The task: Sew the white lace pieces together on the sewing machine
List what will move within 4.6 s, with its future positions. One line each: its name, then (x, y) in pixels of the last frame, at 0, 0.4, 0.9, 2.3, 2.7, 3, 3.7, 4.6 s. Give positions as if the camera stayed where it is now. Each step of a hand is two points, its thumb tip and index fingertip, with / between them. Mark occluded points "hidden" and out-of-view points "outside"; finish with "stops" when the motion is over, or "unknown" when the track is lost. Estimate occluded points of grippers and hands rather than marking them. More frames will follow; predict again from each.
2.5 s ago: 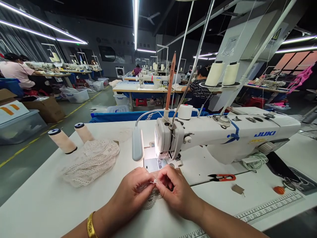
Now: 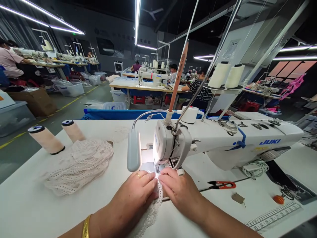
white lace piece: (153, 206) (154, 200) (153, 197) (152, 179) (156, 181) (155, 174) stops
left hand: (154, 187)/(156, 189) (155, 184)/(159, 184) (154, 183)/(159, 185) (154, 202)/(155, 203) (150, 185)/(154, 188) (148, 178)/(149, 184) (152, 174)/(150, 179) (157, 172)/(150, 183)
right hand: (165, 180)/(161, 186) (167, 176)/(158, 177) (167, 175)/(159, 178) (165, 185)/(160, 184) (164, 176)/(161, 181) (162, 172)/(161, 181) (162, 171)/(157, 177) (165, 172)/(161, 175)

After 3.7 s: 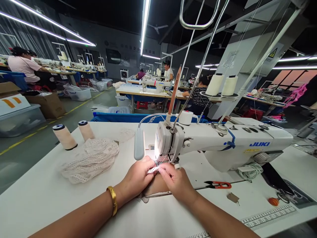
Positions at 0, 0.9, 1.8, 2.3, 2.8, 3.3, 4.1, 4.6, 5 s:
white lace piece: (154, 169) (154, 169) (157, 176) (153, 172) (153, 171) (152, 164) (152, 163) stops
left hand: (153, 170)/(152, 175) (158, 168)/(151, 178) (153, 178)/(152, 185) (154, 189)/(157, 196) (155, 181)/(159, 186) (153, 179)/(158, 184) (152, 180)/(159, 185) (151, 181)/(159, 185) (153, 176)/(159, 182)
right hand: (162, 167)/(158, 173) (165, 168)/(161, 172) (167, 176)/(166, 184) (168, 185)/(166, 191) (169, 180)/(164, 185) (168, 181)/(162, 184) (168, 181)/(164, 187) (167, 181)/(163, 187) (167, 179)/(160, 183)

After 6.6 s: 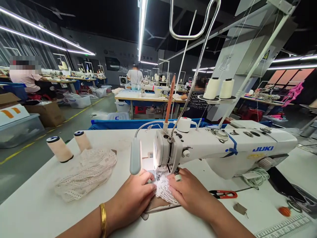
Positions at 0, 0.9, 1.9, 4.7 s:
white lace piece: (162, 188) (163, 191) (161, 178) (124, 145)
left hand: (151, 188)/(157, 193) (155, 192)/(162, 197) (152, 189)/(157, 195) (133, 134)/(131, 133)
right hand: (171, 187)/(171, 194) (170, 190)/(168, 195) (171, 191)/(164, 197) unknown

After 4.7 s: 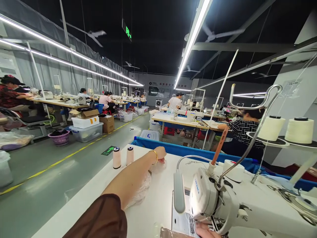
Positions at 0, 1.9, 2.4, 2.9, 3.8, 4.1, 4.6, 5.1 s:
white lace piece: hidden (131, 189) (149, 234) outside outside outside outside outside
left hand: (168, 156)/(166, 154) (128, 169)/(128, 179) outside outside outside outside unknown

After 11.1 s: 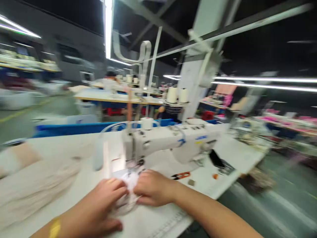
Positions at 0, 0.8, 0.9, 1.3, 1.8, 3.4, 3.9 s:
white lace piece: (131, 188) (126, 181) (126, 181) (126, 183) (125, 185) hidden hidden
left hand: (121, 225)/(125, 204) (118, 190)/(117, 191) (119, 192)/(117, 193) (124, 193)/(123, 194) (129, 189)/(120, 198) unknown
right hand: (130, 210)/(137, 202) (135, 176)/(134, 181) (135, 176)/(134, 181) (136, 176)/(136, 182) (135, 177)/(136, 186) unknown

